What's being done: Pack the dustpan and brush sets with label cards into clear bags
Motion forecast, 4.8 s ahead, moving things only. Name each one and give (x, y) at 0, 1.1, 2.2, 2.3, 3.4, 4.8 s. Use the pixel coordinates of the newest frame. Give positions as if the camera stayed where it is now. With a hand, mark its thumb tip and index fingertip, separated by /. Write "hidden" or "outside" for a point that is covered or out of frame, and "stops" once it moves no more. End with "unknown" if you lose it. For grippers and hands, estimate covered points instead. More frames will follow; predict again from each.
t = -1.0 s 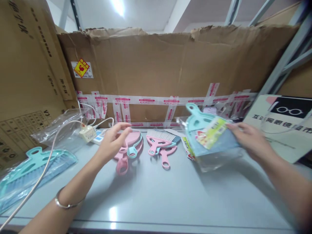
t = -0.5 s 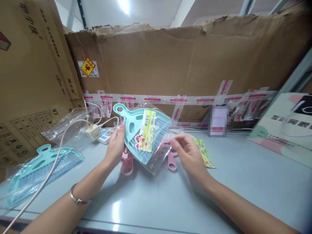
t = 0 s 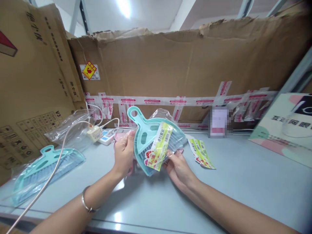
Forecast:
teal dustpan: (156, 141) (164, 137) (156, 156) (156, 159) (128, 128) (156, 148)
teal brush with blue bristles: (157, 141) (166, 137) (161, 155) (162, 157) (166, 139) hidden
yellow-green label card: (160, 146) (176, 138) (202, 144) stops
clear plastic bag: (158, 133) (73, 118) (70, 125) stops
left hand: (134, 131)/(134, 146) (64, 103)/(48, 96) (149, 137)/(148, 125) (146, 137)/(145, 125) (119, 128)/(110, 131) unknown
right hand: (165, 147)/(164, 139) (175, 137)/(173, 134) (152, 151)/(155, 146) (151, 147)/(155, 145) (173, 136)/(164, 133) (170, 143)/(171, 146)

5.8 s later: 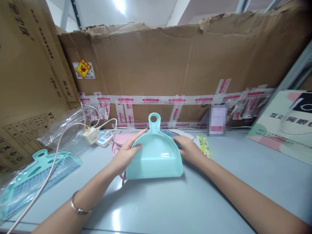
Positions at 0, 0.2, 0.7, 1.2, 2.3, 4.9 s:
teal dustpan: (155, 155) (152, 153) (154, 161) hidden (159, 164) (151, 142)
teal brush with blue bristles: (173, 134) (176, 134) (186, 134) (160, 152) (159, 161) (151, 139)
yellow-green label card: (204, 147) (204, 147) (204, 147) (204, 147) (204, 147) (151, 154)

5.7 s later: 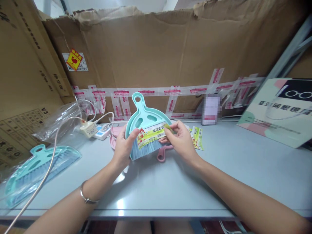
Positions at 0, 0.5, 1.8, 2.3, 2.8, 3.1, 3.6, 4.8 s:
teal dustpan: (147, 130) (149, 130) (160, 130) (183, 126) (168, 152) (165, 160) (170, 153) (173, 138)
teal brush with blue bristles: (147, 128) (149, 128) (160, 129) (184, 125) (169, 151) (166, 158) (171, 151) (174, 138)
yellow-green label card: (154, 134) (151, 134) (164, 131) (188, 127) (174, 150) (170, 156) (175, 150) (178, 141)
clear plastic bag: (58, 123) (58, 123) (63, 121) (115, 135) (124, 133) (134, 132) (147, 121) (163, 117)
left hand: (137, 128)/(135, 123) (146, 134)/(138, 124) (70, 97)/(72, 104) (104, 143)/(119, 142) (126, 141)/(125, 144) (122, 135)/(122, 140) (141, 138)/(145, 137) (133, 129)/(131, 120)
right hand: (162, 127)/(171, 129) (162, 127)/(171, 129) (164, 128)/(163, 126) (186, 125)/(187, 117) (173, 145)/(172, 139) (169, 148)/(167, 143) (175, 146)/(173, 138) (178, 139)/(179, 131)

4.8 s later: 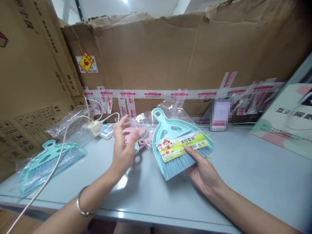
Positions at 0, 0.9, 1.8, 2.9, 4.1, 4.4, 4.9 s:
teal dustpan: (178, 143) (161, 139) (160, 141) (163, 146) (160, 131) stops
teal brush with blue bristles: (178, 142) (161, 137) (160, 140) (163, 145) (160, 130) stops
yellow-green label card: (183, 146) (164, 139) (164, 144) (163, 147) (166, 132) stops
clear plastic bag: (168, 120) (159, 127) (160, 134) (163, 140) (161, 139) (161, 140) (162, 142)
left hand: (138, 131)/(136, 122) (155, 148)/(151, 139) (151, 142)/(150, 143) (154, 149)/(154, 145) (149, 143)/(147, 150) stops
right hand: (183, 144)/(185, 136) (188, 137)/(187, 147) (182, 149)/(177, 145) (174, 147)/(176, 150) (178, 144)/(182, 159) (185, 150)/(185, 146) (188, 150)/(181, 144)

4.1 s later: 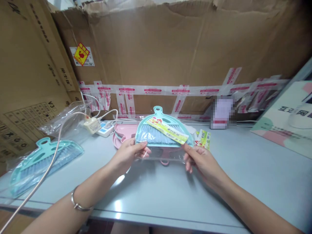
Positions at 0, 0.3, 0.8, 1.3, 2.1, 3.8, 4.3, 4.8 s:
teal dustpan: (161, 129) (161, 130) (162, 131) (169, 137) (162, 118) hidden hidden (269, 150)
teal brush with blue bristles: (161, 128) (161, 129) (162, 130) (169, 136) (162, 118) hidden hidden (269, 148)
yellow-green label card: (167, 130) (167, 131) (166, 129) (172, 136) (165, 125) hidden hidden (275, 151)
clear plastic bag: (162, 138) (162, 139) (163, 140) (169, 146) (162, 124) hidden hidden (277, 158)
pink dustpan: (126, 131) (126, 131) (126, 131) (126, 131) (126, 131) (126, 131) (130, 128) (121, 126)
left hand: (150, 142)/(147, 149) (149, 141)/(147, 147) (148, 142)/(146, 147) (151, 143)/(148, 151) (140, 133)/(142, 132) (139, 139)/(144, 141) (122, 137)/(121, 136) (108, 122)/(104, 120)
right hand: (180, 142)/(183, 158) (187, 149)/(187, 145) (191, 149)/(183, 143) (181, 157)/(178, 146) (175, 139)/(171, 132) unknown

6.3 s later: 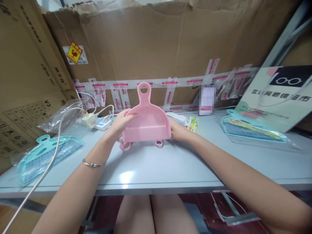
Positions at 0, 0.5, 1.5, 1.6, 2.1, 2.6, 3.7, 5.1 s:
pink dustpan: (146, 121) (146, 122) (145, 124) (143, 124) (149, 137) (152, 139) (154, 155) (150, 143)
pink brush with white bristles: hidden (170, 115) (174, 115) (162, 124) (151, 137) (153, 138) (154, 151) (150, 140)
yellow-green label card: (193, 124) (193, 124) (193, 124) (193, 124) (193, 124) (193, 124) (193, 124) (196, 116)
left hand: (139, 114)/(138, 113) (138, 113)/(141, 108) (141, 117)/(145, 107) (143, 116)/(147, 108) (151, 130)/(149, 117) (150, 130)/(150, 120) (150, 136)/(149, 135) (143, 129)/(142, 125)
right hand: (162, 130)/(158, 125) (171, 117)/(169, 117) (185, 102)/(183, 101) (174, 110)/(172, 111) (164, 127)/(164, 127) (164, 128)/(168, 122) (151, 128)/(151, 128) (197, 108)/(198, 106)

